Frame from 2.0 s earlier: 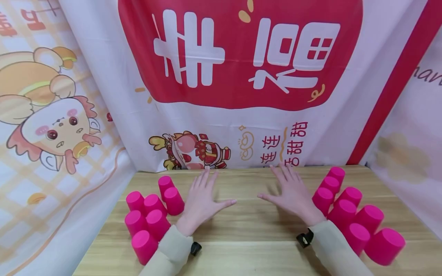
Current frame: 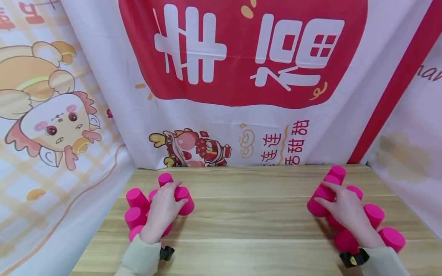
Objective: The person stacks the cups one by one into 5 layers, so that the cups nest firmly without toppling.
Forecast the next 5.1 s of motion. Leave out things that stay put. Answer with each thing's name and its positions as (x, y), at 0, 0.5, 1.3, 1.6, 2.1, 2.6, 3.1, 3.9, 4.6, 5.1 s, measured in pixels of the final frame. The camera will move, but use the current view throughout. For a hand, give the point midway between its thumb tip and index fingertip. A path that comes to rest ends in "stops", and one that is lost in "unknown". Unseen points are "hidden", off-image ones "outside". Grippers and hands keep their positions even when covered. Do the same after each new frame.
pink plastic cup: (184, 201) (198, 198) (217, 185) (220, 181) stops
pink plastic cup: (319, 202) (318, 202) (319, 202) (319, 202) (317, 201) (285, 188) (261, 186) (241, 179) stops
left hand: (182, 190) (195, 189) (214, 176) (216, 174) (219, 173) (219, 173) (219, 173) (219, 173) (219, 173) (215, 171)
right hand: (315, 191) (316, 191) (316, 192) (316, 192) (314, 192) (285, 178) (259, 178) (236, 171) (233, 170) (240, 168)

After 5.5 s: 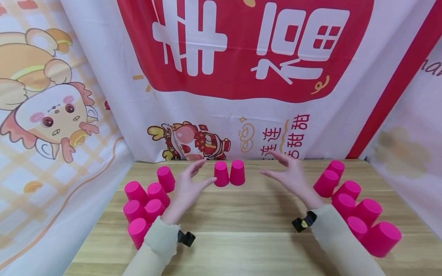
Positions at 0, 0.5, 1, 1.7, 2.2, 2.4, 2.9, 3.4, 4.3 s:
pink plastic cup: (155, 211) (155, 211) (155, 211) (162, 215) (179, 205) (191, 202) (219, 195) (240, 189) (256, 160)
left hand: (207, 168) (179, 183) (160, 197) (160, 206) (174, 196) (186, 193) (214, 187) (234, 180) (251, 152)
right hand: (262, 160) (300, 170) (325, 192) (342, 200) (338, 198) (338, 198) (334, 200) stops

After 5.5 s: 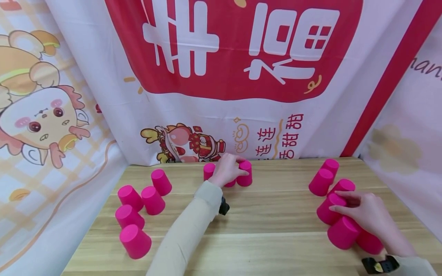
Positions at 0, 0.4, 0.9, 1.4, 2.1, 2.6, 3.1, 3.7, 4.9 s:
pink plastic cup: (331, 209) (330, 210) (314, 189) (295, 177) (277, 177) (270, 175) (266, 173) (261, 172) (260, 175)
left hand: (244, 166) (242, 166) (242, 167) (235, 161) (217, 175) (206, 188) (173, 195) (133, 202) (124, 211)
right hand: (330, 200) (330, 200) (316, 180) (297, 168) (276, 169) (269, 165) (263, 164) (258, 163) (255, 165)

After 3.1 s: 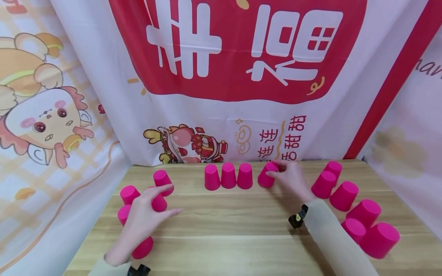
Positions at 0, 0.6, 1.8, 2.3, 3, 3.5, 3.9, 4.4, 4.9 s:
pink plastic cup: (380, 240) (380, 240) (380, 240) (380, 240) (380, 240) (380, 240) (380, 240) (380, 240) (389, 238)
pink plastic cup: (124, 215) (124, 215) (132, 217) (133, 217) (134, 217) (137, 216) stops
left hand: (175, 196) (135, 202) (126, 211) (127, 211) (128, 211) (131, 209) stops
right hand: (265, 166) (260, 164) (257, 167) (269, 166) (307, 168) (335, 178) unknown

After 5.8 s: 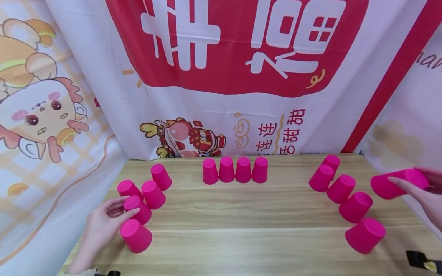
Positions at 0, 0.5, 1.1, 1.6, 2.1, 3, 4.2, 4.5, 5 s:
pink plastic cup: (399, 183) (341, 161) (293, 161) (281, 168) (278, 170) stops
pink plastic cup: (137, 209) (137, 209) (138, 208) (130, 202) (129, 191) (172, 152) (213, 148) (216, 150) (217, 152)
left hand: (131, 201) (131, 201) (132, 201) (122, 195) (119, 185) (165, 146) (206, 139) (211, 141) (213, 142)
right hand: (401, 172) (343, 154) (293, 151) (278, 158) (274, 161) (272, 161) (273, 162) (276, 163) (285, 162)

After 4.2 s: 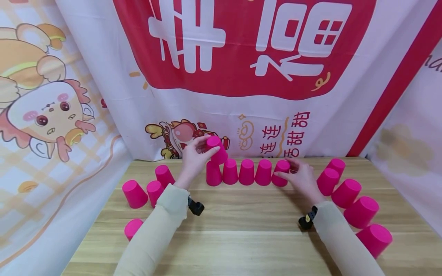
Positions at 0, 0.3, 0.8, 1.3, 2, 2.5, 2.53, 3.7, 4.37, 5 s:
pink plastic cup: (374, 240) (374, 240) (374, 240) (374, 240) (374, 240) (374, 240) (374, 240) (362, 238) (338, 220) (320, 202)
left hand: (211, 141) (215, 143) (217, 144) (216, 144) (216, 145) (215, 145) (215, 145) (210, 142) (200, 148) (174, 160)
right hand: (277, 164) (280, 166) (289, 165) (328, 162) (379, 189) (382, 222) (382, 223) (369, 227) (346, 211) (324, 194)

